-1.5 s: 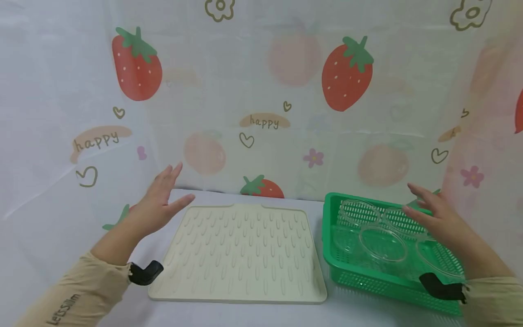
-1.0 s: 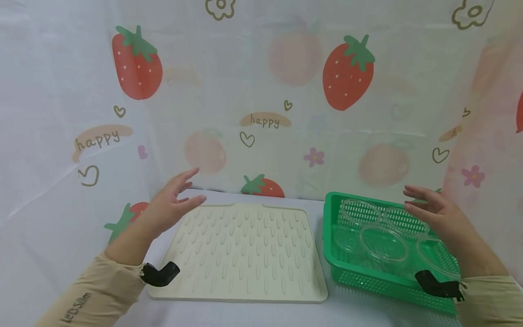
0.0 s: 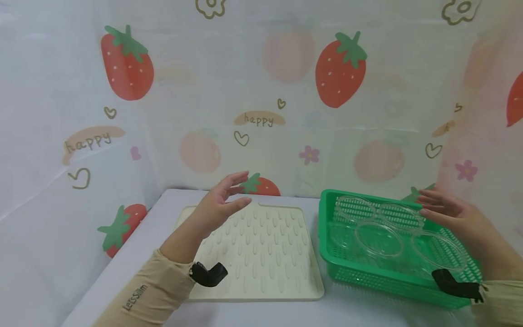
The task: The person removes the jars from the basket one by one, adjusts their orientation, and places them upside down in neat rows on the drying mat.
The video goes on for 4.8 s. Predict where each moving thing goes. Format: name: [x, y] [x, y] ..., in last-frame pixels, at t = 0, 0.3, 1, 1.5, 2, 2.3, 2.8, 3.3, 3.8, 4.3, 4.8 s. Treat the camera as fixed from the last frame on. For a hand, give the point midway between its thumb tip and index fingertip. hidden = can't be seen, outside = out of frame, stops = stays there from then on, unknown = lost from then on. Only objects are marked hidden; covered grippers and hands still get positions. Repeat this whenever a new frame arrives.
clear plastic jar: [426, 257] [426, 257] [426, 257] [426, 257] [426, 257] [421, 257] [413, 257] [412, 257] [410, 256] stops
left hand: [248, 185] [271, 190] [317, 213] [332, 226] [329, 228] [331, 231] [332, 235] [333, 237] [333, 238] stops
right hand: [404, 199] [416, 204] [428, 220] [426, 232] [425, 242] [422, 242] [413, 240] [408, 239] [404, 238] stops

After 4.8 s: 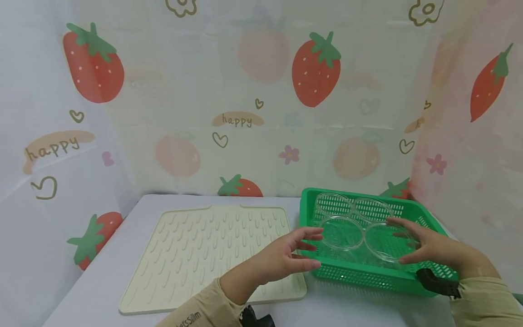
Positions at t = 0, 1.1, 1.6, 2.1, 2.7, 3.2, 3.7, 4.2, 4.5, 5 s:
clear plastic jar: [384, 249] [394, 240] [397, 233] [400, 217] [365, 198] [322, 199] [281, 204] [256, 209] [246, 213] [241, 213]
left hand: [314, 240] [311, 237] [308, 236] [299, 229] [278, 214] [254, 206] [237, 207] [226, 210] [218, 208] [214, 205]
right hand: [380, 232] [391, 221] [394, 214] [398, 200] [368, 184] [330, 188] [301, 192] [279, 198] [269, 202] [265, 203]

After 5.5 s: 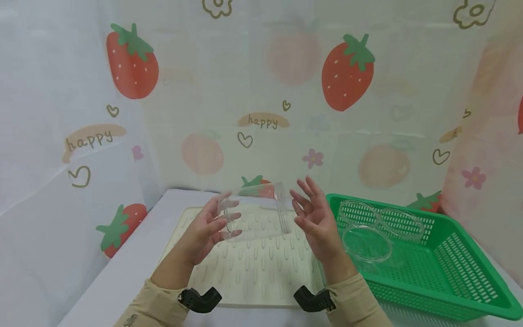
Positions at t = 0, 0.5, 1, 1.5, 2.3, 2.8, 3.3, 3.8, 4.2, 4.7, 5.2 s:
clear plastic jar: [255, 213] [254, 223] [253, 226] [248, 234] [248, 234] [239, 226] [225, 213] [222, 208] [217, 205] stops
left hand: [231, 202] [232, 207] [238, 210] [243, 218] [243, 215] [228, 208] [210, 200] [201, 198] [203, 199] [203, 201] [207, 202]
right hand: [296, 194] [277, 192] [256, 210] [251, 227] [253, 227] [243, 217] [230, 206] [227, 196] [224, 195] [218, 198] [220, 200]

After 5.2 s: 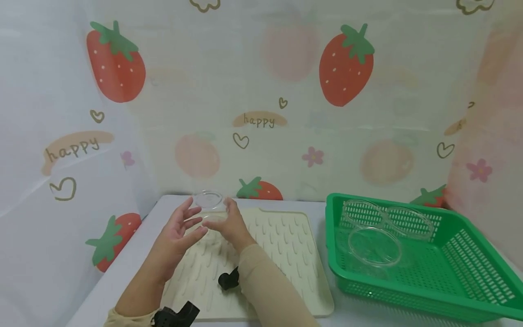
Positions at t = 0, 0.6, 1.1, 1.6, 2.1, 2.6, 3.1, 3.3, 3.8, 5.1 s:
right hand: [217, 205] [219, 205] [226, 195] [237, 188] [244, 194] [269, 195] [311, 190] [327, 191] [351, 202] [369, 222]

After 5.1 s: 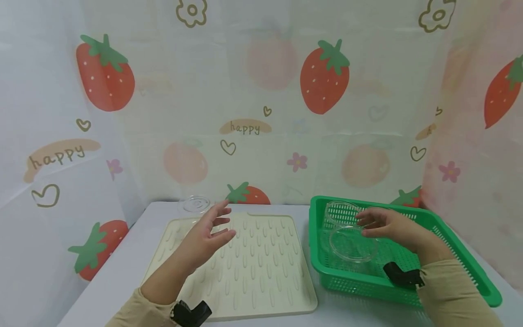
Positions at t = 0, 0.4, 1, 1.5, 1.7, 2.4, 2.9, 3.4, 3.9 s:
clear plastic jar: [351, 253] [351, 253] [350, 254] [347, 254] [343, 253] [340, 251] [339, 249] [347, 243] [356, 228]
right hand: [349, 221] [348, 227] [349, 234] [347, 237] [343, 237] [337, 235] [336, 233] [345, 225] [356, 211]

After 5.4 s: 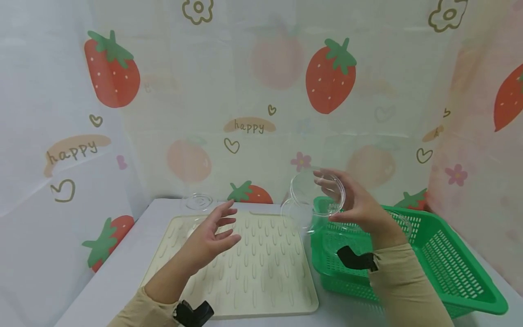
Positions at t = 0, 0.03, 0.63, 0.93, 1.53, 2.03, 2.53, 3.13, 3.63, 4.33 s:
clear plastic jar: [311, 203] [309, 203] [271, 209] [262, 215] [257, 217] [255, 217] [248, 217] [238, 215] [232, 215] [249, 233]
left hand: [237, 215] [237, 215] [238, 221] [236, 223] [236, 223] [236, 223] [226, 217] [216, 209] [212, 209] [227, 221]
right hand: [316, 192] [313, 192] [279, 198] [272, 203] [270, 203] [272, 203] [268, 207] [263, 207] [273, 197] [259, 203]

